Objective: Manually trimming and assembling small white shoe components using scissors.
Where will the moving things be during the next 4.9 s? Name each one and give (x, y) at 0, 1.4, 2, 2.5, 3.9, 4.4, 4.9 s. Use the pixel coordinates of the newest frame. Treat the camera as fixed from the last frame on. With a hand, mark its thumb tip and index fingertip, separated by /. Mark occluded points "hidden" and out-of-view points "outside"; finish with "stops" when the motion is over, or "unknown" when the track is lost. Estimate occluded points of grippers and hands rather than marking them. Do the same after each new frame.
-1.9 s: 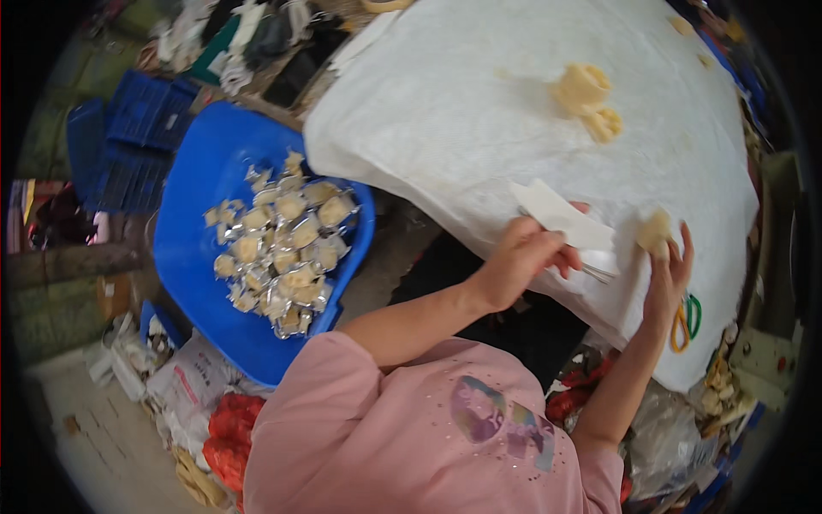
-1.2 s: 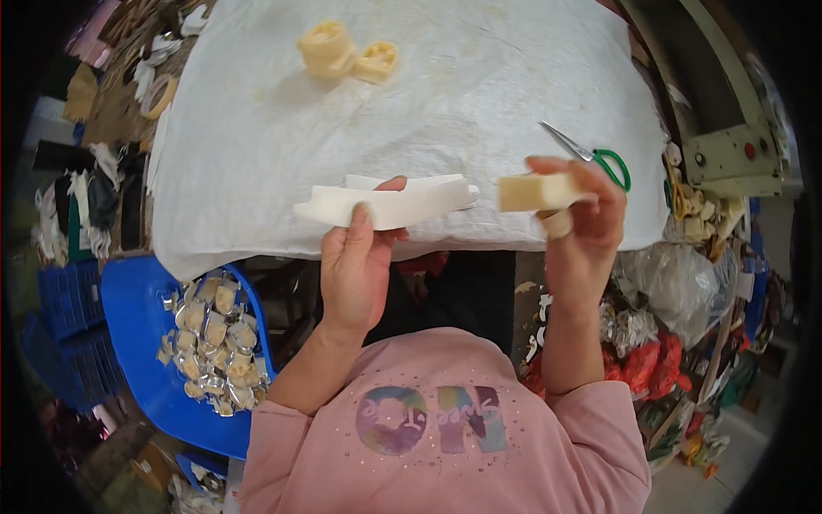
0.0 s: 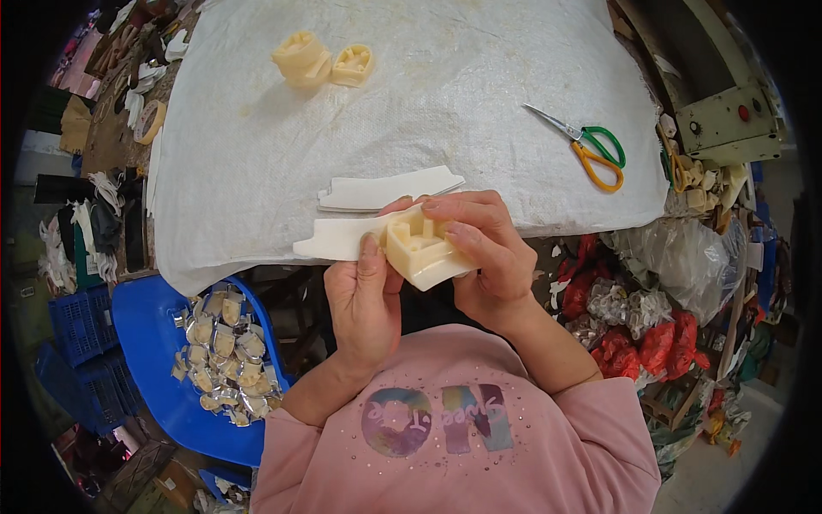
cream plastic heel block: (428, 249) (426, 224) (443, 266) (430, 248) (436, 258) (444, 262) (448, 254)
white and silver wrapping strip: (360, 236) (406, 240) (418, 256) (417, 265) (428, 241) (445, 239) (444, 237)
left hand: (365, 238)/(405, 203) (397, 253)/(390, 213) (432, 246)/(418, 248) (427, 257)/(427, 251) (425, 280)/(436, 277) (427, 281)/(441, 282) (446, 262)/(436, 249)
right hand: (443, 246)/(444, 228) (445, 246)/(428, 227) (465, 269)/(432, 249) (451, 266)/(428, 249) (476, 254)/(448, 240) (454, 277)/(437, 216) (459, 255)/(452, 238)

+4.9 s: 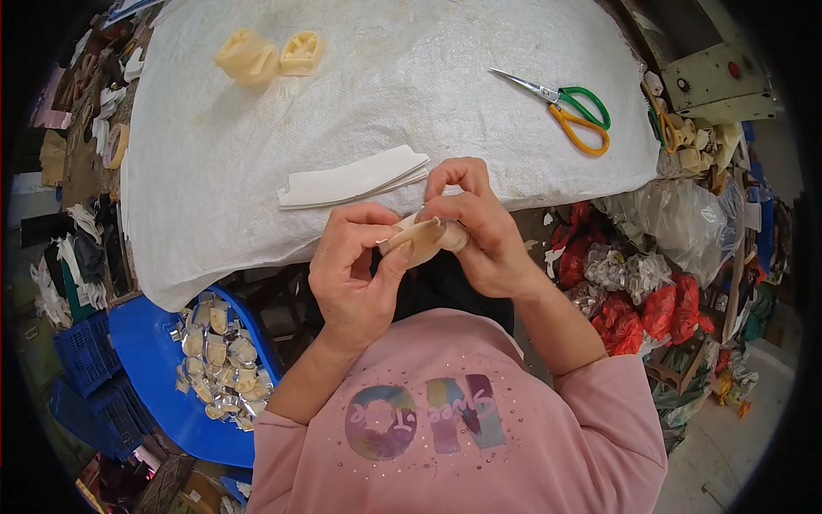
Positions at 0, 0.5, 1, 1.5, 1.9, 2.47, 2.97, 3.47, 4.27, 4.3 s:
cream plastic heel block: (415, 240) (430, 247) (431, 237) (408, 239) (405, 257) (417, 267) (388, 238) (416, 249) (403, 213) (403, 216)
white and silver wrapping strip: (408, 222) (414, 227) (429, 203) (396, 207) (394, 220) (388, 211) (383, 203) (405, 223) (417, 234) (417, 237)
left hand: (413, 249)/(401, 236) (425, 239)/(409, 230) (437, 280)/(423, 256) (389, 232)/(399, 182) (388, 238)/(401, 190) (391, 223)/(398, 175) (345, 204)/(380, 191) (367, 217)/(399, 178) (421, 261)/(380, 180) (418, 256)/(384, 186)
right hand: (429, 239)/(418, 222) (436, 216)/(436, 214) (444, 252)/(435, 163) (412, 271)/(426, 181) (409, 283)/(409, 209) (410, 233)/(390, 220) (422, 230)/(388, 190) (426, 208)/(404, 203) (431, 220)/(422, 187) (433, 224)/(423, 188)

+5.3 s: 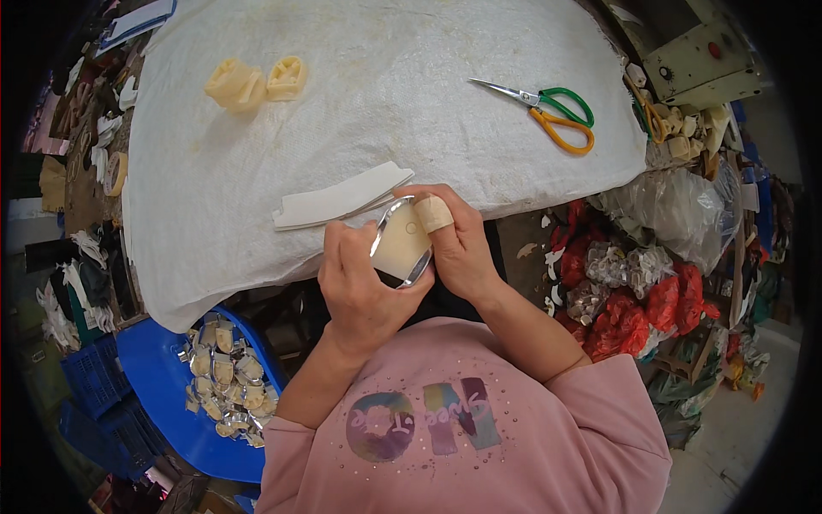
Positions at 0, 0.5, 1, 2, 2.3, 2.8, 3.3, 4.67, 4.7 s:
cream plastic heel block: (402, 243) (390, 226) (373, 214) (362, 230) (360, 230) (359, 225) (359, 232) (387, 244) (387, 244)
white and silver wrapping strip: (392, 209) (391, 191) (360, 184) (352, 195) (351, 195) (330, 233) (326, 225) (357, 239) (357, 239)
green and yellow scissors: (534, 102) (534, 102) (534, 102) (534, 102) (531, 100) (535, 167) (499, 261) (494, 268) (494, 268)
left hand: (413, 251)/(379, 225) (398, 244)/(383, 210) (343, 229)/(356, 171) (314, 241)/(362, 179) (313, 249)/(356, 178) (341, 249)/(340, 181) (351, 261)/(342, 185) (375, 272)/(375, 196) (376, 271)/(375, 195)
right hand: (420, 205)/(397, 193) (401, 225)/(393, 178) (434, 224)/(418, 173) (553, 162)/(552, 135) (580, 126)/(562, 94) (537, 188)/(547, 131) (508, 309)/(491, 226) (512, 289)/(491, 248) (512, 289)/(493, 247)

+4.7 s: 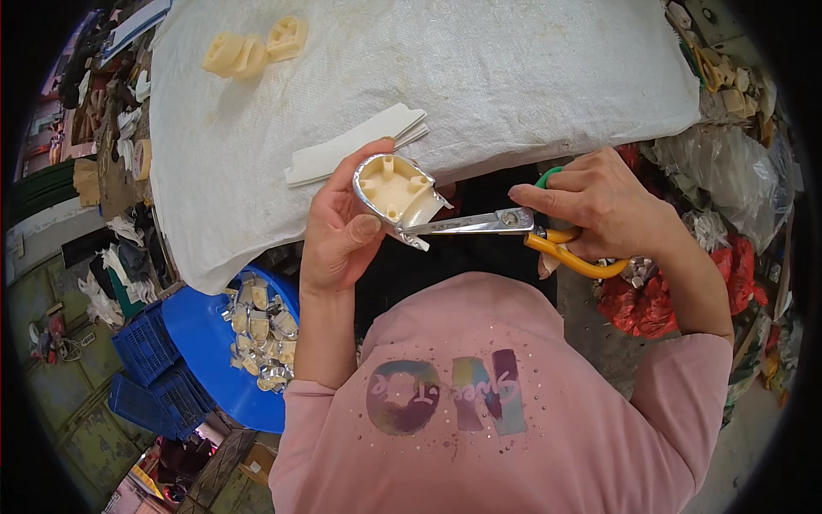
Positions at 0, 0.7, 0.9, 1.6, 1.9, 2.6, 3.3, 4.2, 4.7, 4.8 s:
cream plastic heel block: (396, 194) (458, 130) (475, 122) (467, 128) (464, 127) (462, 129) (467, 125) (477, 125) (261, 242) (233, 298)
white and silver wrapping strip: (362, 190) (431, 145) (457, 144) (439, 148) (437, 143) (439, 148) (449, 146) (462, 145) (258, 260) (232, 310)
green and yellow scissors: (524, 221) (653, 107) (646, 117) (678, 112) (656, 106) (611, 42) (611, 41) (630, 65) (597, 34) (586, 32)
left hand: (376, 225)/(386, 142) (453, 159)/(437, 95) (459, 151)/(460, 96) (443, 156)/(458, 101) (444, 154)/(457, 100) (440, 153)/(453, 98) (453, 155)/(453, 99) (464, 153)/(463, 98) (280, 256)/(245, 238) (250, 304)/(219, 299)
right hand: (547, 246)/(523, 196) (657, 174)/(617, 100) (612, 151)/(597, 88) (621, 131)/(614, 76) (593, 125)/(585, 74) (565, 49)/(548, 19) (566, 49)/(547, 17) (589, 86)/(587, 40) (604, 54)/(613, 25) (599, 43)/(612, 18)

